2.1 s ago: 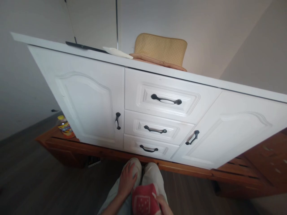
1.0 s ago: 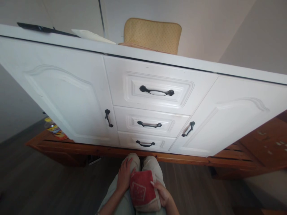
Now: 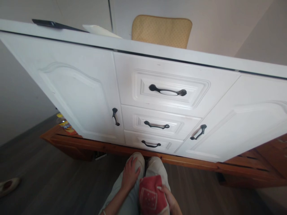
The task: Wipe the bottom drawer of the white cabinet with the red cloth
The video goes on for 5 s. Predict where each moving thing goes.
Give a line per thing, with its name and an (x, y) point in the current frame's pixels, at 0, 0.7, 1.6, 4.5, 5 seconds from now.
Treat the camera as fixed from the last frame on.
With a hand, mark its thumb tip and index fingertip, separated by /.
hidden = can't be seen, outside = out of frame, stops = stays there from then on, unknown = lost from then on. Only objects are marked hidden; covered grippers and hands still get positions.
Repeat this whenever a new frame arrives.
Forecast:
red cloth with white pattern: (152, 195) (154, 194) (151, 193) (147, 189) (148, 192)
black smartphone: (59, 26) (59, 26) (59, 26) hidden (26, 82)
right hand: (159, 188)/(154, 187) (159, 185)/(153, 185) (158, 190)/(153, 186) (154, 188)/(153, 180) unknown

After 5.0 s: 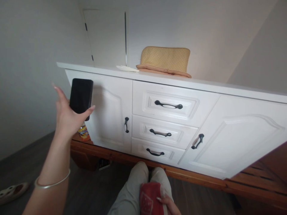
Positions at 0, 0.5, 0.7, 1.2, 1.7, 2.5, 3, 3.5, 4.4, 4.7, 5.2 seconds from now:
red cloth with white pattern: (152, 199) (153, 203) (153, 204) (153, 205) (153, 203) (153, 203) (153, 201) (153, 202) (153, 203) (153, 202) (153, 205)
black smartphone: (81, 99) (96, 132) (101, 144) (103, 152) (109, 154) (111, 149) (108, 150) (106, 151) stops

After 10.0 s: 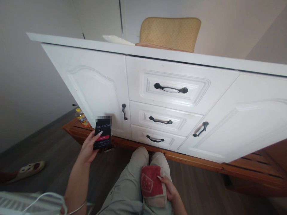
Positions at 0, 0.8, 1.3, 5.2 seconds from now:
black smartphone: (103, 133) (102, 133) (101, 131) (92, 39)

